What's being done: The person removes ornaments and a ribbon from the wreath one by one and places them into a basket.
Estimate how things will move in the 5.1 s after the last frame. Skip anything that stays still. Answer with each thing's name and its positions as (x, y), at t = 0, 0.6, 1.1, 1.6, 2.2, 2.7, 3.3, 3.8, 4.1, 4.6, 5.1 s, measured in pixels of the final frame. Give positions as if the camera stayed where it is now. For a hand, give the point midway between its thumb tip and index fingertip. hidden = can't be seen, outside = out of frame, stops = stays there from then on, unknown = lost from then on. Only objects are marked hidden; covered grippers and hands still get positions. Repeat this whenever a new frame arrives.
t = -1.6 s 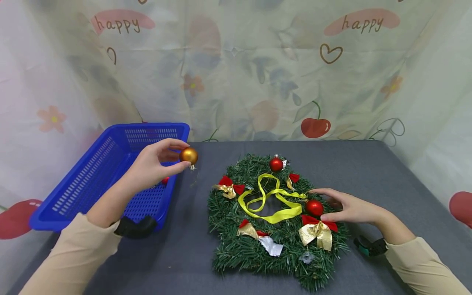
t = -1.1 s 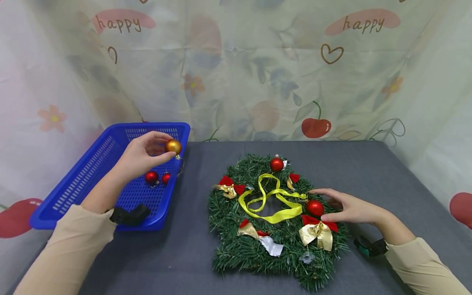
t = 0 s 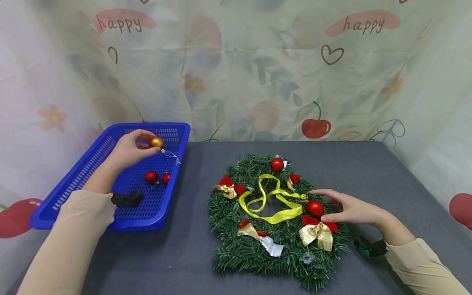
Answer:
gold ball ornament: (156, 143) (158, 149) (157, 155) (158, 161) (159, 164) (171, 163) stops
left hand: (161, 143) (162, 150) (161, 156) (161, 162) (162, 165) (163, 164) (182, 146) (229, 161) (246, 172) (267, 172) (273, 159)

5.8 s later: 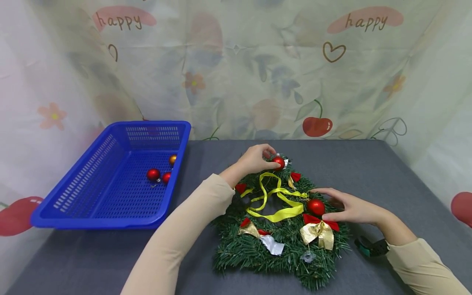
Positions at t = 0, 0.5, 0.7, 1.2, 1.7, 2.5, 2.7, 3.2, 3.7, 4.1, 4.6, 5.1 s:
red ball ornament: (278, 163) (278, 163) (278, 163) (274, 162) (268, 162) (261, 157) (260, 155) (255, 152) (239, 147) (228, 143) (217, 138) (199, 131)
left hand: (276, 160) (278, 162) (277, 163) (273, 161) (269, 162) (262, 156) (261, 155) (255, 152) (241, 147) (230, 143) (218, 137) (200, 130)

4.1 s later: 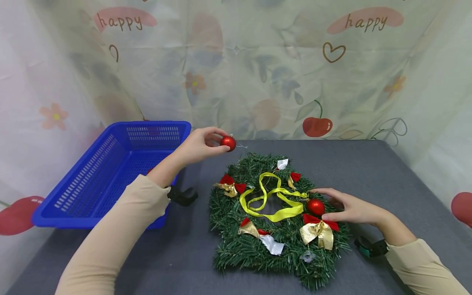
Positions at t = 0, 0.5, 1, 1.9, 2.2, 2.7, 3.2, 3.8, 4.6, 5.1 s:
red ball ornament: (228, 143) (217, 138) (199, 131) (160, 135) (157, 138) (156, 148) (160, 158) (161, 162) (161, 168) (161, 168)
left hand: (230, 143) (219, 138) (200, 130) (163, 134) (160, 138) (160, 147) (163, 157) (164, 162) (173, 140) (207, 144)

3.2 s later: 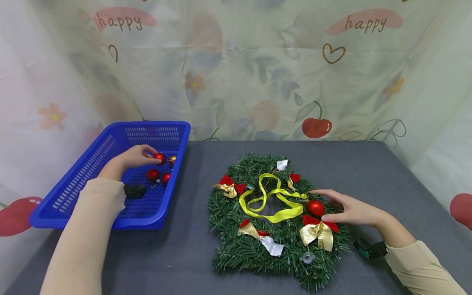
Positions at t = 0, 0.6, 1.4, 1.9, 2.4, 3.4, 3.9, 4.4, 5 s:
red ball ornament: (159, 159) (160, 163) (160, 169) stops
red ball ornament: (315, 209) (315, 209) (315, 209) (315, 209) (315, 209) (315, 209) (315, 201) (311, 191) (303, 179)
left hand: (162, 158) (163, 162) (172, 141) (207, 145) (242, 166) (244, 175) (241, 181) (237, 189) (233, 198)
right hand: (312, 202) (312, 202) (312, 202) (313, 202) (317, 201) (313, 209) (313, 202) (318, 195) (318, 183)

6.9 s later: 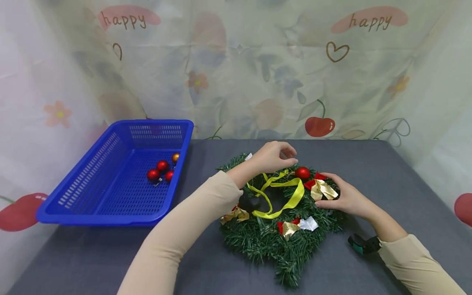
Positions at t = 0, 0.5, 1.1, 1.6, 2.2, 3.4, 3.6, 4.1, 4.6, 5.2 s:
red ball ornament: (302, 174) (302, 174) (303, 174) (293, 168) (289, 165) (266, 152) (259, 151) (228, 140) (194, 132) (167, 133)
left hand: (295, 159) (305, 168) (303, 172) (294, 168) (289, 164) (265, 151) (259, 150) (229, 139) (197, 130) (170, 131)

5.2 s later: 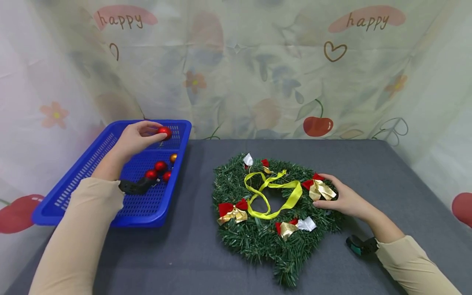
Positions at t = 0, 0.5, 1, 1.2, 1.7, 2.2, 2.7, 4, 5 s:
red ball ornament: (164, 134) (162, 144) (165, 155) (166, 156) (169, 169) stops
left hand: (168, 132) (165, 143) (168, 154) (169, 156) (171, 150) (195, 137) (241, 165) (262, 212) (262, 207)

